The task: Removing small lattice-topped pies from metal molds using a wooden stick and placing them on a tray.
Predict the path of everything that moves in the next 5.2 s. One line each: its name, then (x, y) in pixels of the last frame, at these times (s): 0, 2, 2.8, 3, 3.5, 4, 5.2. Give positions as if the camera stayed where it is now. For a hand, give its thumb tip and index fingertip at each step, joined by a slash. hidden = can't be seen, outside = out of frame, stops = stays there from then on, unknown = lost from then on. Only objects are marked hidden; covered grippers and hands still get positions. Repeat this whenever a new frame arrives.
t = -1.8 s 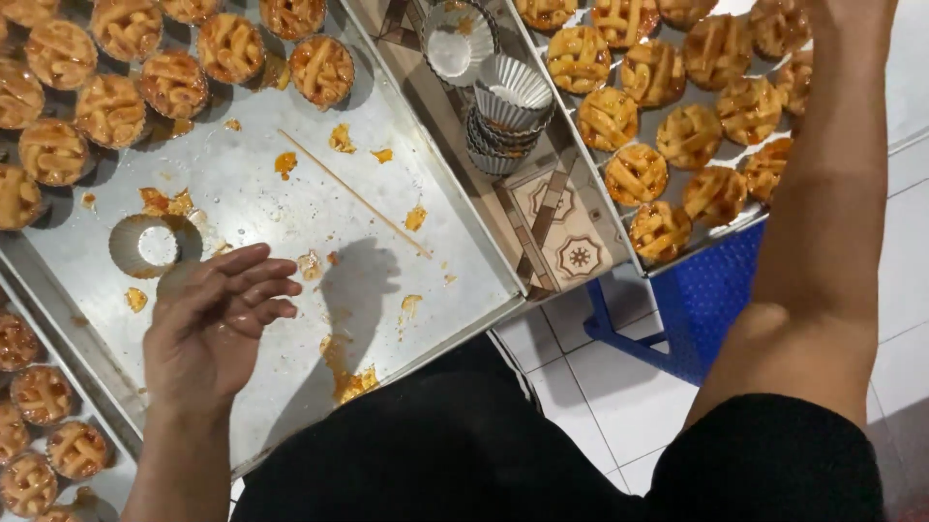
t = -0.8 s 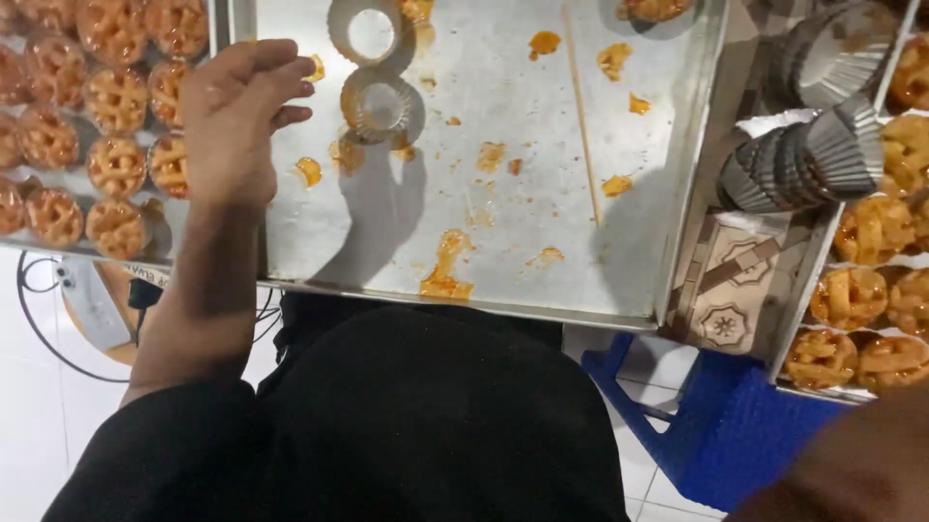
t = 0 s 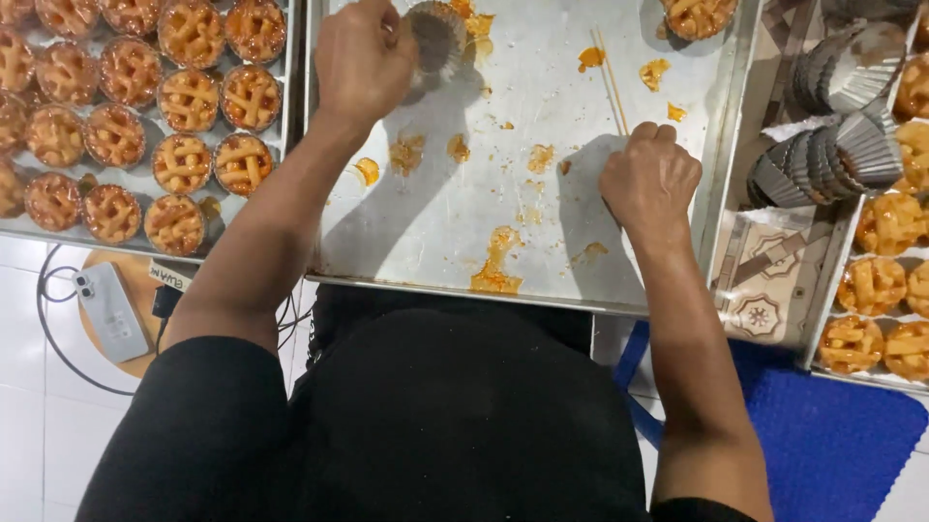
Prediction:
wooden stick: (615, 101) (642, 117) (644, 113) (642, 112) (649, 106) (647, 101) (672, 109)
left hand: (392, 29)/(391, 25) outside outside outside unknown
right hand: (637, 158)/(642, 155) (642, 188)/(647, 165) (648, 176)/(646, 159) (647, 175)/(645, 158) (651, 171)/(649, 154) (651, 171)/(650, 154) (669, 175)/(668, 157)

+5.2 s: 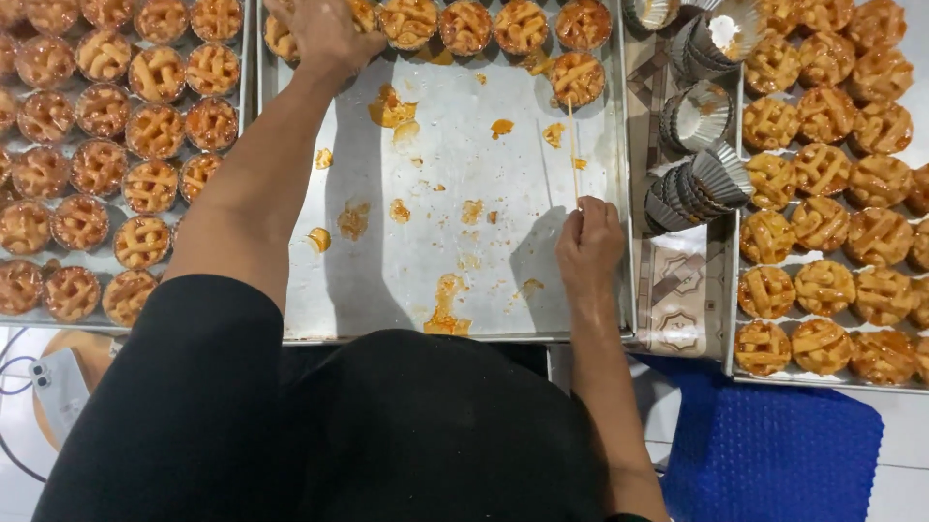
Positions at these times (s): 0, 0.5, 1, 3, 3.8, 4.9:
wooden stick: (573, 160) (568, 165) (550, 148) (559, 137) (544, 147) (483, 175)
lattice-topped pie: (286, 36) (286, 36) (286, 36) (343, 78) (395, 186) (353, 193)
fluted metal mold: (286, 42) (286, 42) (286, 42) hidden (399, 197) (358, 207)
lattice-topped pie in metal mold: (360, 16) (364, 21) (367, 25) (477, 179) stops
right hand: (582, 214)/(578, 199) (583, 215)/(579, 202) (559, 201)/(556, 187) (571, 199)/(564, 187) (524, 202)/(527, 199) (458, 209)/(459, 200)

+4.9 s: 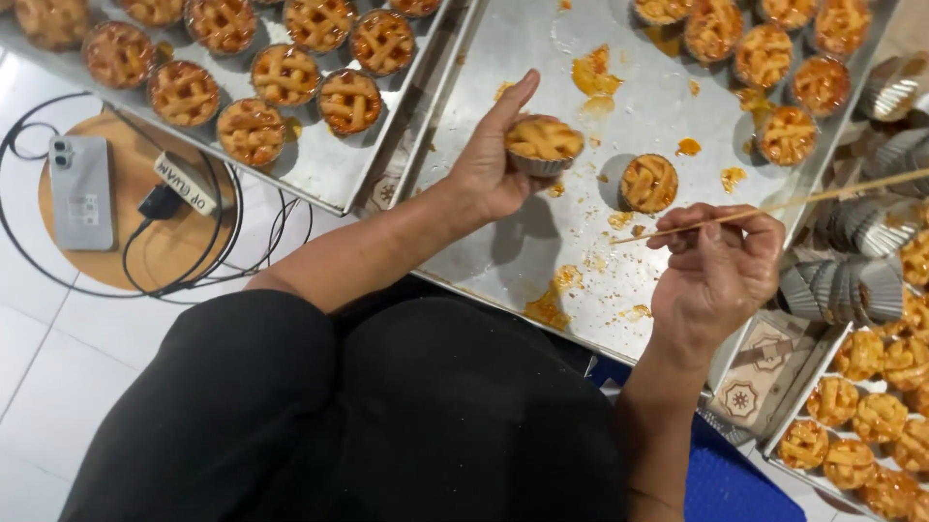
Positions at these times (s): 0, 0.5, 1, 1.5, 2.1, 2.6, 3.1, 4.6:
wooden stick: (769, 207) (716, 245) (707, 237) (675, 258) (663, 300) (552, 223) (444, 116) (720, 199)
lattice-topped pie: (544, 139) (561, 145) (546, 137) (544, 134) (546, 140) (548, 134) (553, 120) (545, 124)
fluted metal mold: (543, 157) (568, 150) (555, 143) (552, 138) (553, 145) (557, 139) (564, 126) (552, 131)
left hand: (538, 83)/(553, 118) (565, 68)/(593, 101) (559, 70)/(594, 118) (553, 70)/(587, 100) (559, 74)/(587, 121) (578, 76)/(593, 129) (516, 78)/(528, 71) (555, 58)/(590, 109)
right hand: (704, 223)/(721, 218) (721, 235)/(741, 241) (696, 219)/(691, 202) (653, 226)/(643, 218) (633, 239)/(631, 217) (508, 157)/(501, 143) (464, 72)/(523, 64) (701, 161)/(690, 145)

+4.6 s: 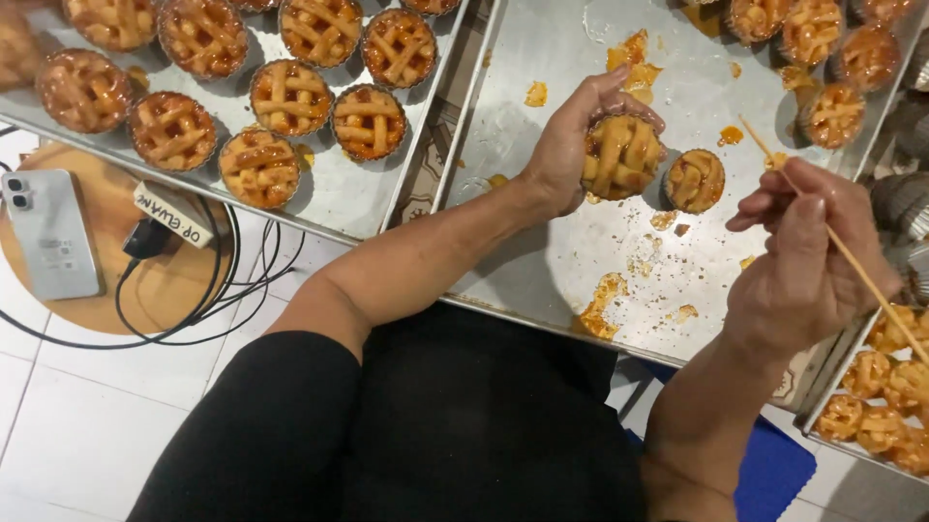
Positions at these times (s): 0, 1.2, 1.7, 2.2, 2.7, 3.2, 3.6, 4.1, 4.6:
wooden stick: (835, 239) (882, 466) (878, 400) (883, 439) (888, 435) (871, 378) (852, 384) (865, 419) (845, 374)
lattice-topped pie: (621, 157) (721, 299) (719, 311) (715, 320) (701, 324) (711, 316) (679, 278) (681, 291) (679, 307)
fluted metal mold: (621, 158) (722, 295) (722, 308) (718, 316) (705, 319) (712, 312) (682, 275) (682, 288) (680, 304)
left hand: (623, 75)/(657, 128) (721, 210)/(779, 276) (732, 215)/(785, 297) (719, 231)/(773, 295) (729, 266)/(753, 300) (743, 241)/(783, 286) (680, 227)/(711, 238) (668, 213)/(739, 269) (706, 261)/(732, 283)
right hand: (810, 196)/(793, 176) (840, 394)/(835, 374) (919, 419)/(847, 393) (885, 430)/(813, 411) (883, 425)/(864, 390) (824, 342)/(788, 338) (802, 334)/(785, 325) (852, 394)/(807, 353) (790, 325)/(753, 332)

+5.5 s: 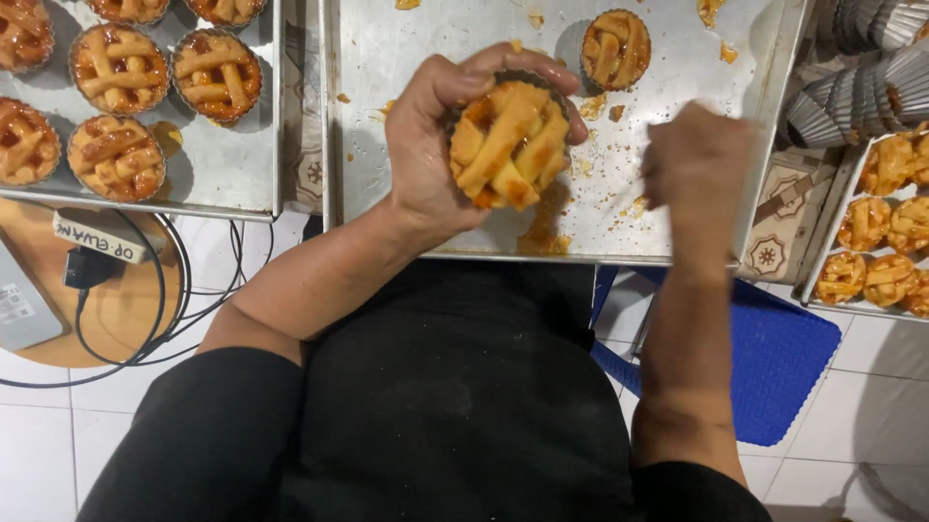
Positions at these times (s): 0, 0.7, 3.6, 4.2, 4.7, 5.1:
lattice-topped pie: (508, 144) (602, 119) hidden hidden hidden hidden
fluted metal mold: (512, 128) (596, 107) (504, 5) (568, 102) hidden hidden
left hand: (479, 83)/(525, 100) (612, 131)/(609, 87) outside (518, 14)/(569, 59) (537, 8)/(546, 11) outside
right hand: (653, 169)/(667, 185) (560, 180)/(598, 68) (699, 38)/outside (534, 147)/(586, 35) unknown

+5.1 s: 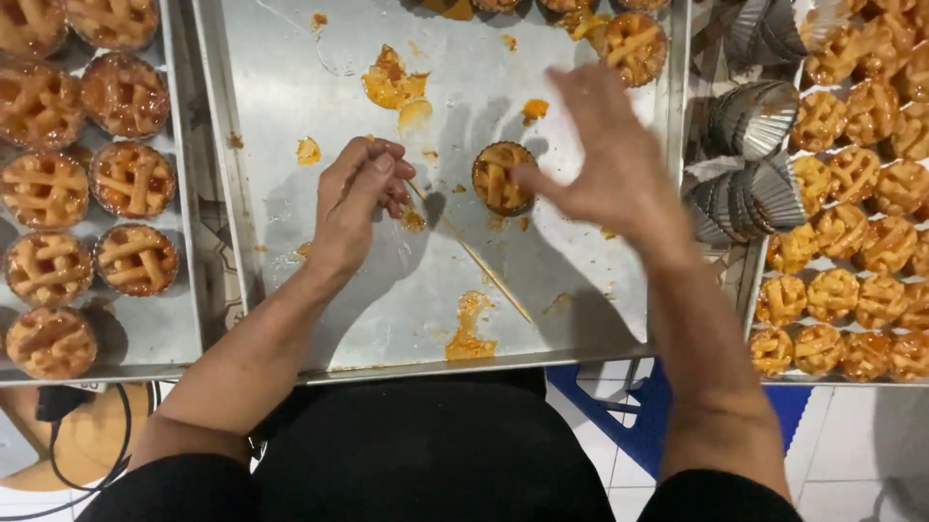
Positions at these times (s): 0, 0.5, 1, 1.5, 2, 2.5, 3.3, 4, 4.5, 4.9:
wooden stick: (472, 254) (472, 254) (450, 219) (520, 226) (524, 253) (482, 412) (470, 397) (470, 410) (493, 319) (471, 355)
lattice-topped pie in metal mold: (505, 177) (439, 192) (351, 162) (350, 184) (361, 189) (364, 214) (361, 224) (361, 236) (371, 252) (376, 247)
left hand: (385, 162)/(402, 160) (366, 156)/(420, 179) (296, 145)/(350, 147) (297, 154)/(352, 164) (301, 161)/(365, 167) (297, 183)/(377, 193) (310, 189)/(350, 201) (309, 206)/(377, 219) (340, 227)/(386, 249) (329, 214)/(393, 221)
right hand: (518, 158)/(550, 61) (415, 227)/(423, 150) (471, 227)/(459, 224) (511, 201)/(504, 218) (477, 234)/(463, 234) (419, 328)/(415, 296) (410, 319)/(407, 287) (408, 323)/(407, 295) (418, 274)/(411, 261) (422, 301)/(414, 288)

